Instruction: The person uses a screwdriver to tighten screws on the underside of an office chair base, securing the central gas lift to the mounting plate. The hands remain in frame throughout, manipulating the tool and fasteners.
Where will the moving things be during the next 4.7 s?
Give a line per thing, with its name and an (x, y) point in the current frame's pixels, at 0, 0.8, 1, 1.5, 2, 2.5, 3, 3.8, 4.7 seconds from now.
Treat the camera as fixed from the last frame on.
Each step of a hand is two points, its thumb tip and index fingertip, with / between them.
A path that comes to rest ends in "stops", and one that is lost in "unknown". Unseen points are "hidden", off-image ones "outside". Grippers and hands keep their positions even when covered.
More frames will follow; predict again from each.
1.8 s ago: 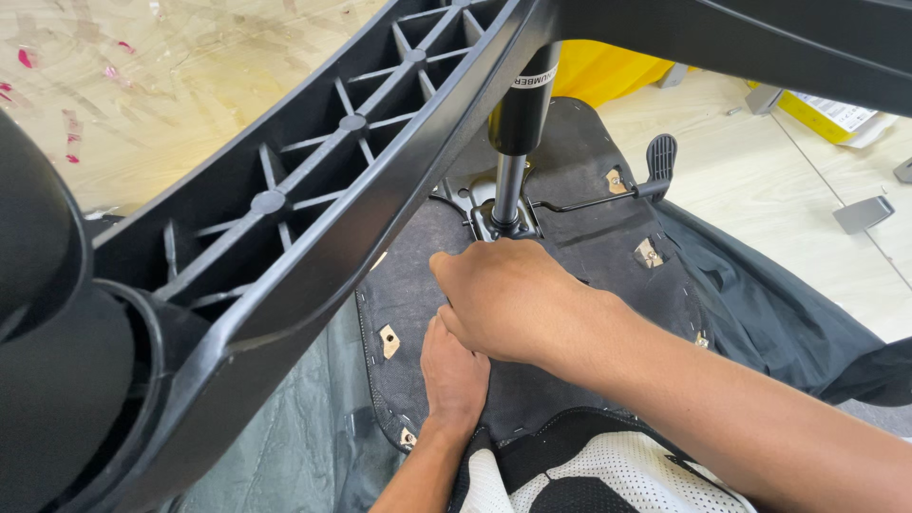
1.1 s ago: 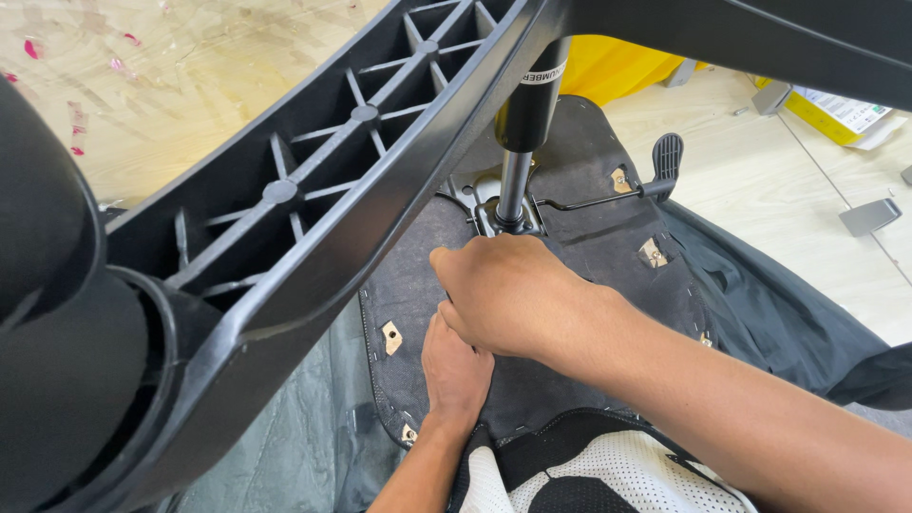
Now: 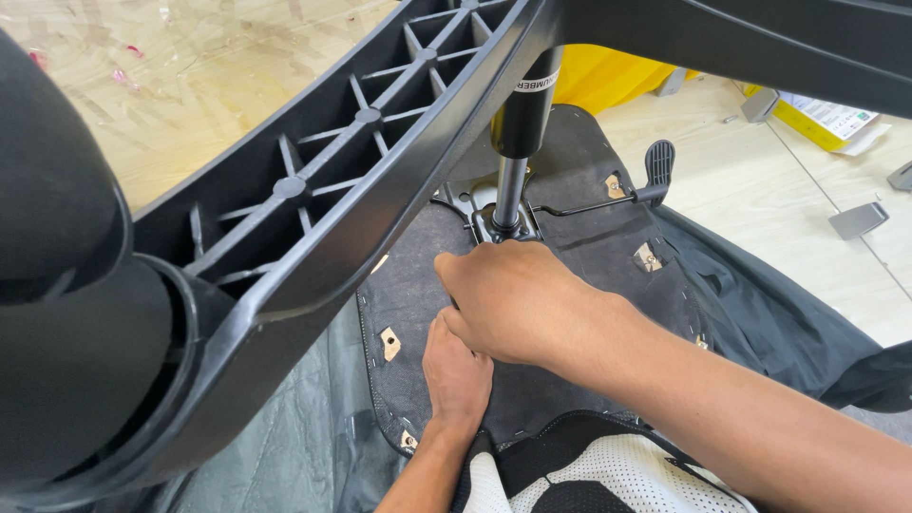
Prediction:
red and black screwdriver: hidden (482, 269) (488, 259) (589, 214) (612, 224) (648, 257) (647, 272) (652, 269) (627, 257)
silver screw: hidden (446, 302) (434, 288) (407, 281) (415, 284) (418, 290) stops
left hand: (483, 327)/(475, 321) (458, 300)/(454, 298) (448, 285)/(440, 288) (411, 281)/(405, 269) (417, 291)/(410, 274) (469, 310)/(454, 286) (511, 328)/(503, 316) (598, 318)/(582, 293) (590, 320)/(580, 290)
right hand: (459, 316)/(476, 297) (485, 257)/(500, 243) (499, 249)/(503, 232) (606, 208)/(612, 199) (629, 217)/(633, 210) (658, 250)/(658, 240) (652, 265)/(653, 254) (657, 264)/(654, 251) (614, 241)/(630, 242)

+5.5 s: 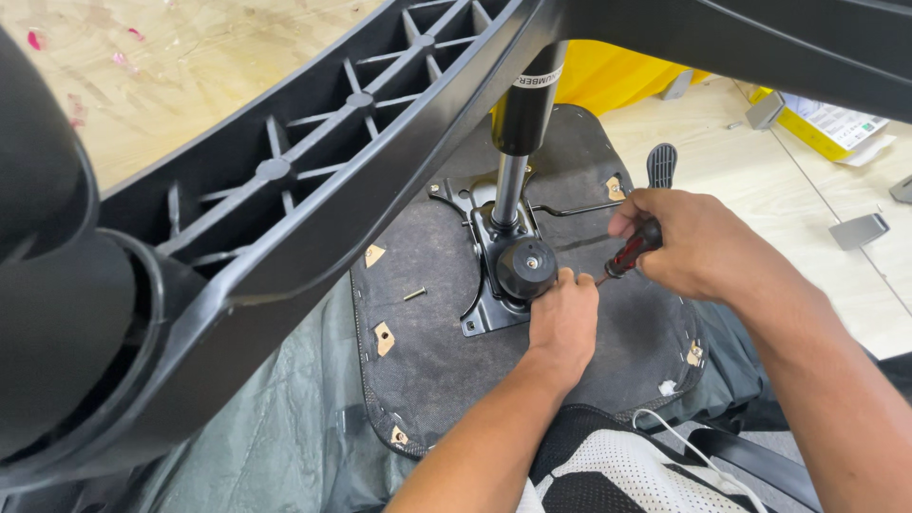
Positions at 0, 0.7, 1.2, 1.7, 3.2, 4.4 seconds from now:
red and black screwdriver: (628, 254) (615, 270) (621, 264) (623, 250) (622, 261) (612, 261)
right hand: (649, 256)/(626, 227) (615, 250)/(625, 258) (641, 271)/(619, 252) (604, 269)/(615, 249) (613, 246)/(636, 247) (601, 253)/(617, 242)

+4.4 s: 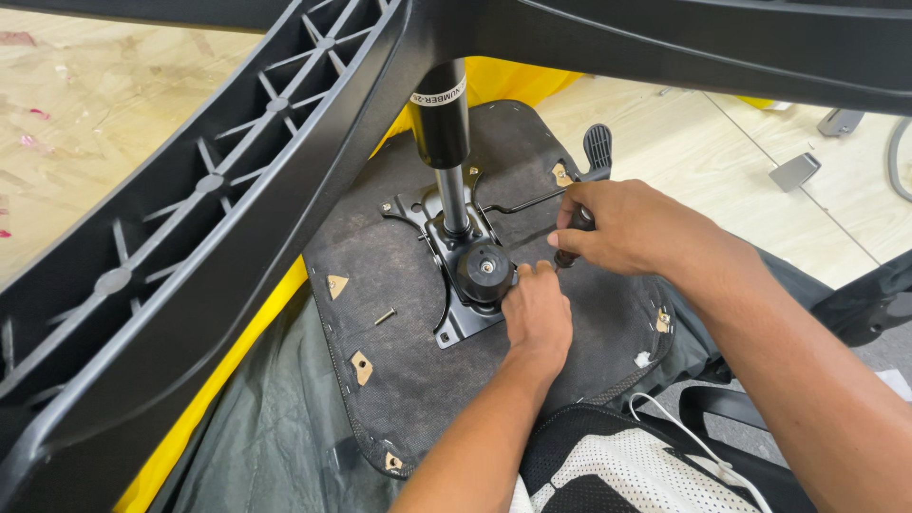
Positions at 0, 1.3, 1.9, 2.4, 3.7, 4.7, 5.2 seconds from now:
right hand: (556, 242)/(572, 227) (565, 252)/(569, 241) (558, 240)/(576, 235) (566, 237)/(579, 232) (591, 253)/(580, 229) (567, 230)/(587, 241) (572, 232)/(587, 239)

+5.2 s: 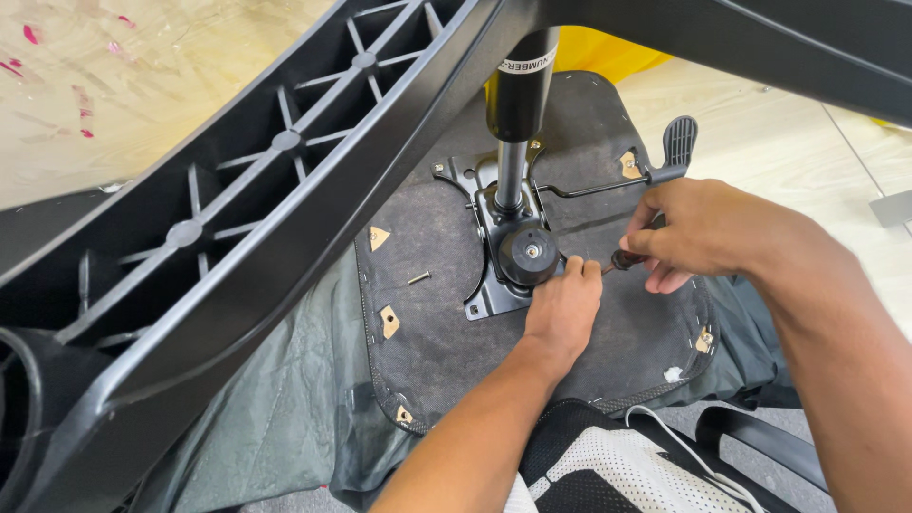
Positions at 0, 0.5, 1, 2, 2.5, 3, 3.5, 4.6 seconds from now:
left hand: (594, 294)/(588, 279) (585, 294)/(588, 277) (583, 306)/(587, 279) (582, 316)/(580, 284) (586, 292)/(577, 284) (597, 294)/(578, 286) (581, 296)/(584, 289) (581, 301)/(585, 284)
right hand: (625, 237)/(638, 247) (658, 264)/(636, 252) (612, 225)/(642, 237) (626, 227)/(655, 235) (623, 239)/(652, 239) (628, 246)/(642, 239) (617, 254)/(632, 246) (636, 280)/(629, 260)

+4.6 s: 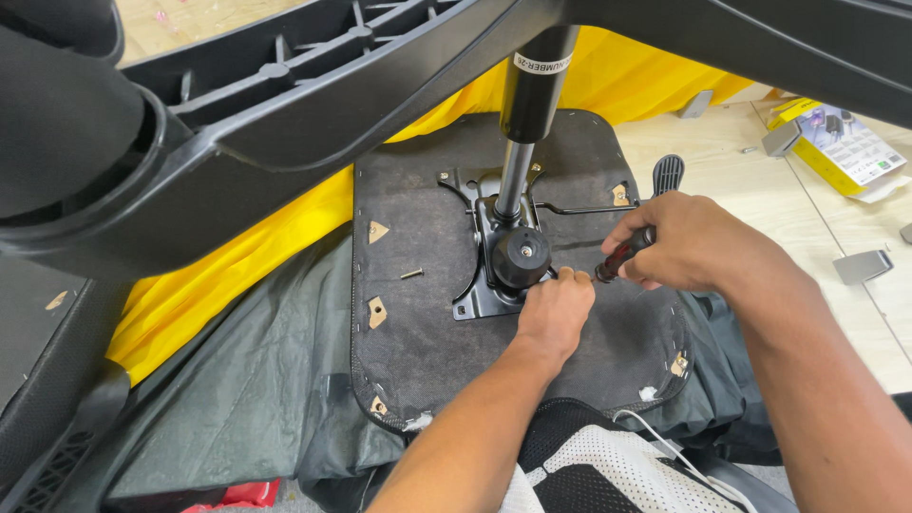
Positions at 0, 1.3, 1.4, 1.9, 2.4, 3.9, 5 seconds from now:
red and black screwdriver: (620, 256) (608, 269) (608, 269) (607, 270) (612, 268) stops
right hand: (622, 272)/(617, 257) (599, 245)/(621, 256) (600, 247)/(622, 258) (593, 254)/(621, 258) (603, 253)/(628, 253) (607, 264)/(614, 250) (598, 238)/(625, 259)

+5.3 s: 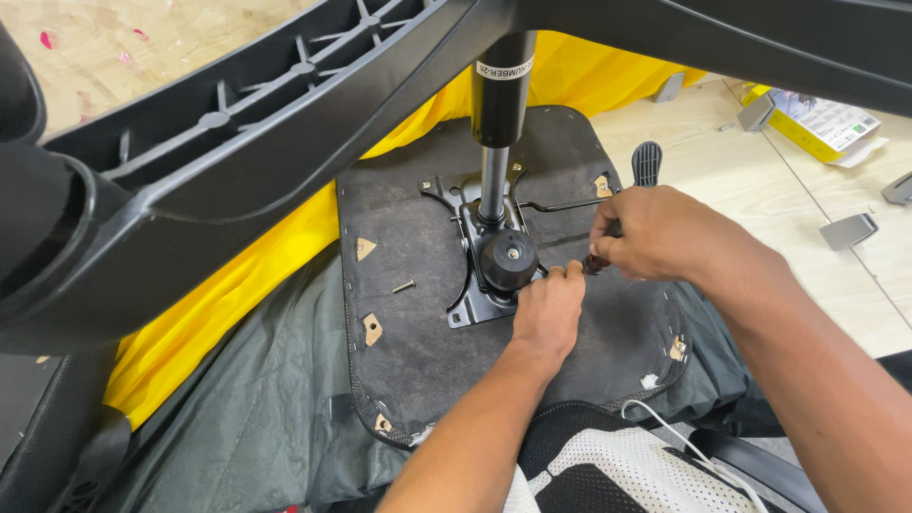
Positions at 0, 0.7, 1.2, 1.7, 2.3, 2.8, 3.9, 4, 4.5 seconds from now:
red and black screwdriver: (597, 258) (598, 248) (596, 249) (593, 247) (599, 233) (591, 252) (598, 257) (600, 255) (589, 264)
right hand: (602, 246)/(603, 251) (585, 240)/(604, 235) (593, 227)/(605, 233) (599, 252)/(592, 238) (572, 261)/(594, 199) (590, 249)/(595, 238) (613, 273)/(605, 257) (611, 274)/(601, 255) (579, 251)/(588, 242)

